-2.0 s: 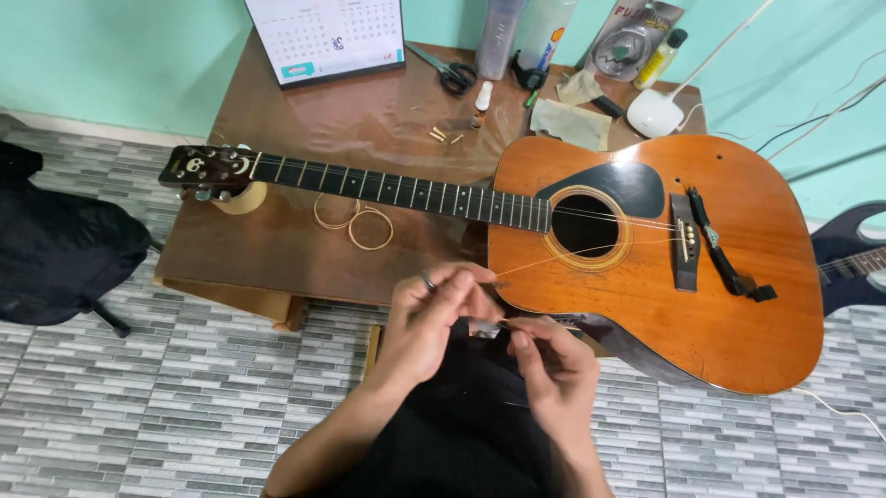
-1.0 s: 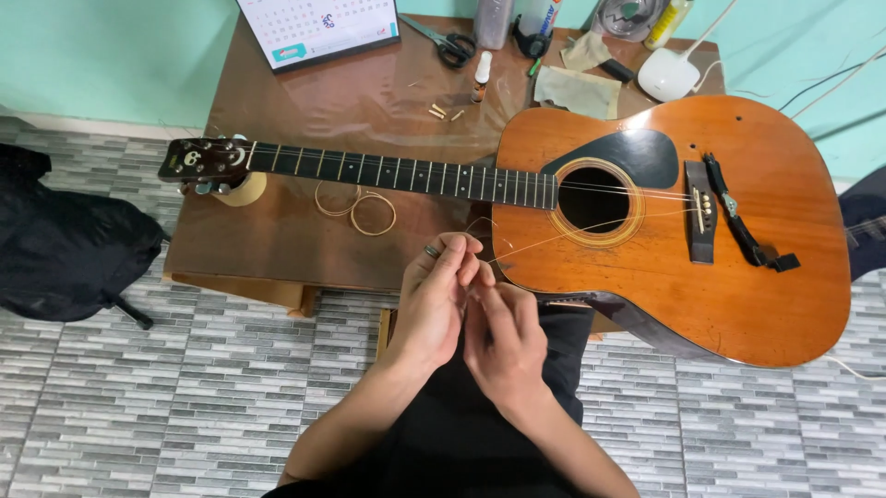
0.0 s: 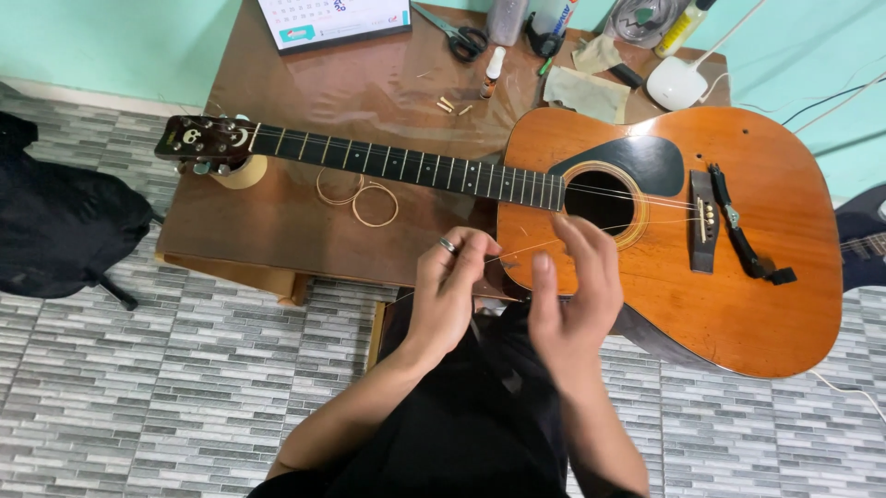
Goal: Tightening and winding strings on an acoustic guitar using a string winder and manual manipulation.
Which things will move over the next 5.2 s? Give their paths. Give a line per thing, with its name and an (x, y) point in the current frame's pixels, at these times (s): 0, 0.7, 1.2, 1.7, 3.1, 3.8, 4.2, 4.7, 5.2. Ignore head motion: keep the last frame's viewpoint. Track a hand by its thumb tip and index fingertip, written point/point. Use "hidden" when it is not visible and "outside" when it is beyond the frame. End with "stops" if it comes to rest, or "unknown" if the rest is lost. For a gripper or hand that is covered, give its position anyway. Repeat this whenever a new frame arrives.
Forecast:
thin silver guitar string: (491, 295) (502, 287) (519, 289) (525, 277) (534, 285) (529, 272) (528, 263) (439, 273) (470, 227)
left hand: (476, 233)/(494, 247) (493, 245)/(516, 242) (518, 253)/(532, 259) (511, 255)/(524, 266) (513, 260)/(530, 275) (501, 261)/(515, 269) (497, 249)/(514, 261) (386, 178)/(412, 189) (433, 213)/(456, 217)
right hand: (537, 251)/(546, 226) (512, 278)/(535, 244) (543, 247)/(558, 240) (554, 257)/(551, 244) (558, 262)/(569, 257) (543, 289)/(546, 287) (548, 284)/(559, 263) (532, 328)/(522, 336) (457, 267)/(456, 254)

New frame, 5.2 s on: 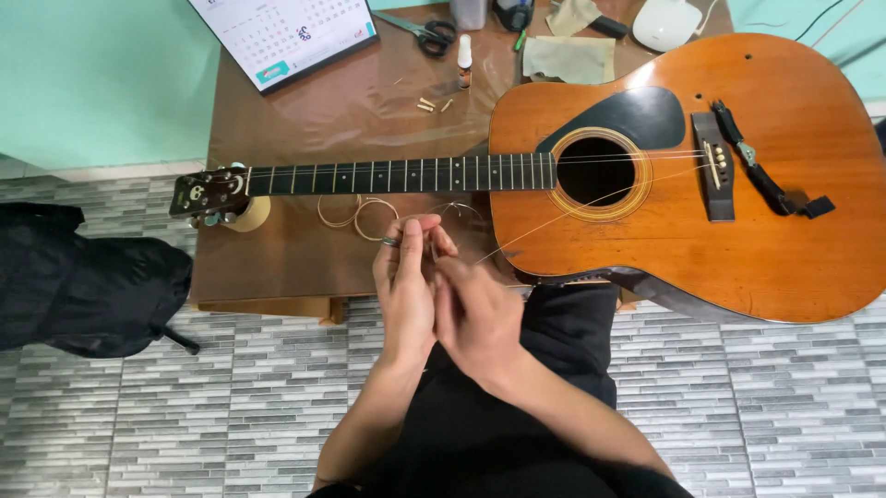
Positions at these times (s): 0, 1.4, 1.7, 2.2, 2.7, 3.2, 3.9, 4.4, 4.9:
thin silver guitar string: (450, 228) (486, 260) (487, 261) (499, 259) (497, 254) (443, 245) (453, 246) (459, 252) (481, 276)
left hand: (411, 222)/(436, 221) (470, 242)/(485, 267) (481, 244)/(491, 261) (483, 241)/(494, 265) (480, 232)/(493, 259) (407, 207)/(422, 227) (422, 228)/(433, 248) (435, 229)/(448, 250) (465, 248)/(475, 276)
right hand: (444, 271)/(439, 258) (490, 264)/(494, 233) (495, 256)/(488, 246) (515, 245)/(515, 244) (504, 243)/(510, 236) (486, 317)/(473, 327) (576, 223)/(567, 225) (546, 216)/(538, 222) (487, 255)/(490, 248)

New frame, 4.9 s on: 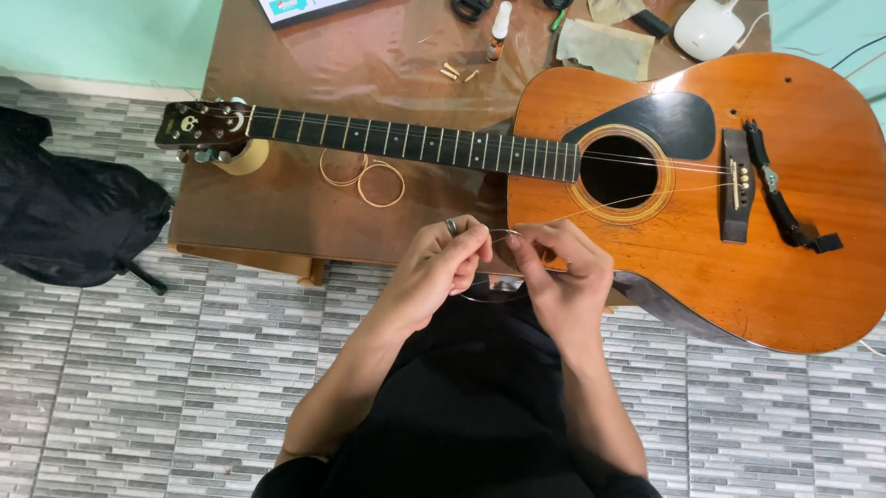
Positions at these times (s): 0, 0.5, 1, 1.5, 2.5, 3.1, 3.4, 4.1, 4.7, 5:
thin silver guitar string: (496, 260) (478, 240) (499, 246) (501, 251) (500, 243) (505, 251) (504, 252) (507, 246) (512, 261) (500, 268)
left hand: (485, 228)/(490, 258) (456, 209)/(466, 233) (487, 223)/(498, 249) (491, 221)/(494, 249) (479, 207)/(483, 239) (481, 204)/(497, 255) (499, 219)/(500, 263) (485, 232)/(486, 205) (512, 253)/(518, 251) (502, 241)/(512, 258)
right hand: (505, 239)/(511, 232) (542, 258)/(531, 281) (511, 230)/(504, 216) (510, 237)/(501, 223) (520, 240)/(524, 235) (514, 231)/(517, 226) (506, 237)/(506, 231) (531, 227)/(524, 225) (525, 241)/(516, 240) (522, 246)/(515, 246)

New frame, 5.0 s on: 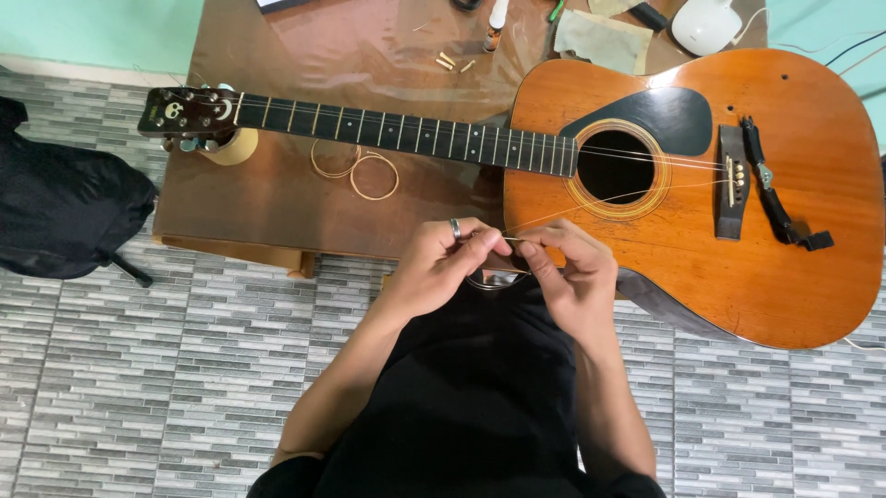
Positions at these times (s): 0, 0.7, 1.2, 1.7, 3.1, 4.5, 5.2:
thin silver guitar string: (498, 263) (506, 265) (495, 268) (493, 262) (382, 176) hidden hidden
bronze guitar string: (565, 212) (565, 212) (565, 212) (565, 212) (565, 212) (561, 223) (591, 203)
left hand: (500, 235)/(511, 254) (484, 236)/(509, 216) (496, 246)/(506, 234) (490, 247)/(495, 226) (406, 170)/(400, 171) (471, 257)/(472, 248) (490, 227)/(491, 214)
right hand: (521, 241)/(513, 241) (532, 233)/(524, 234) (515, 247)/(509, 248) (513, 238)/(508, 235) (423, 315)/(420, 314) (652, 244)/(645, 244) (763, 145)/(770, 158)

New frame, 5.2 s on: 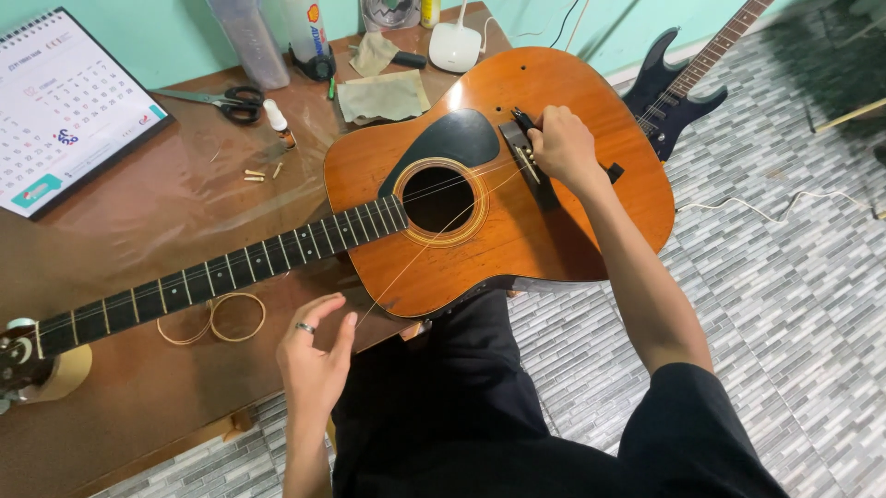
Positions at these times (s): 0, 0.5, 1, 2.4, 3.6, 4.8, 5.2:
black string winder: (565, 149) (600, 145) (595, 141) (580, 167) (609, 176) (587, 156) (587, 144)
thin bridge saddle strip: hidden hidden hidden (514, 153) (278, 139) (251, 160) (251, 160)
left hand: (351, 315)/(346, 303) (498, 221)/(495, 203) (531, 172)/(533, 163) (516, 181)/(525, 166) (282, 145)/(283, 162) (426, 271)/(419, 256) (417, 264)/(419, 259)
right hand: (533, 128)/(544, 135) (566, 148)/(575, 146) (550, 153)/(564, 149) (539, 185)/(541, 172) (558, 180)/(570, 174) (545, 166)/(546, 161) (548, 158)/(559, 151)

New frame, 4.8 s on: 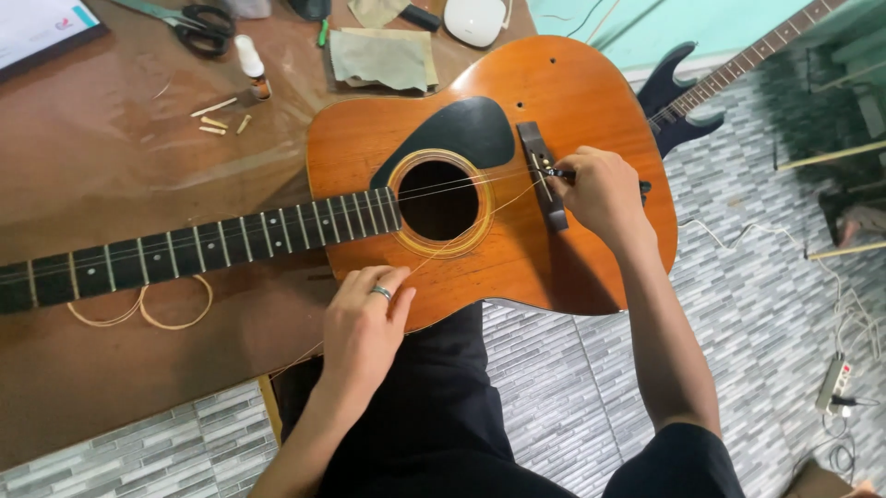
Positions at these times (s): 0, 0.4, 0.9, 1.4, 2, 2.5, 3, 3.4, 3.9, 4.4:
bronze guitar string: (429, 259) (429, 265) (442, 254) (428, 271) (232, 346) (208, 327) (272, 313) (331, 309) (365, 343) (361, 376)
black string winder: (602, 181) (606, 169) (617, 175) (594, 145) (246, 95) (269, 99) (505, 83) (583, 167) (584, 178) (575, 228)
cream bridge pin: (548, 172) (554, 176) (567, 173) (550, 127) hidden hidden (248, 123) stops
left hand: (413, 290)/(409, 272) (404, 279)/(408, 274) (430, 273)/(429, 260) (403, 295)/(407, 290) (186, 453)/(184, 443) (167, 458)/(166, 449) (214, 440)/(215, 428) (261, 438)/(262, 424) (288, 463)/(291, 449) (296, 466)/(303, 460)
right hand: (556, 183)/(557, 177) (561, 175)/(573, 169) (573, 179)/(577, 169) (559, 142)/(553, 132) (238, 121)/(246, 145) (250, 115)/(252, 128) (451, 85)/(448, 81) (578, 151)/(575, 163) (560, 158)/(553, 145) (532, 208)/(525, 169)

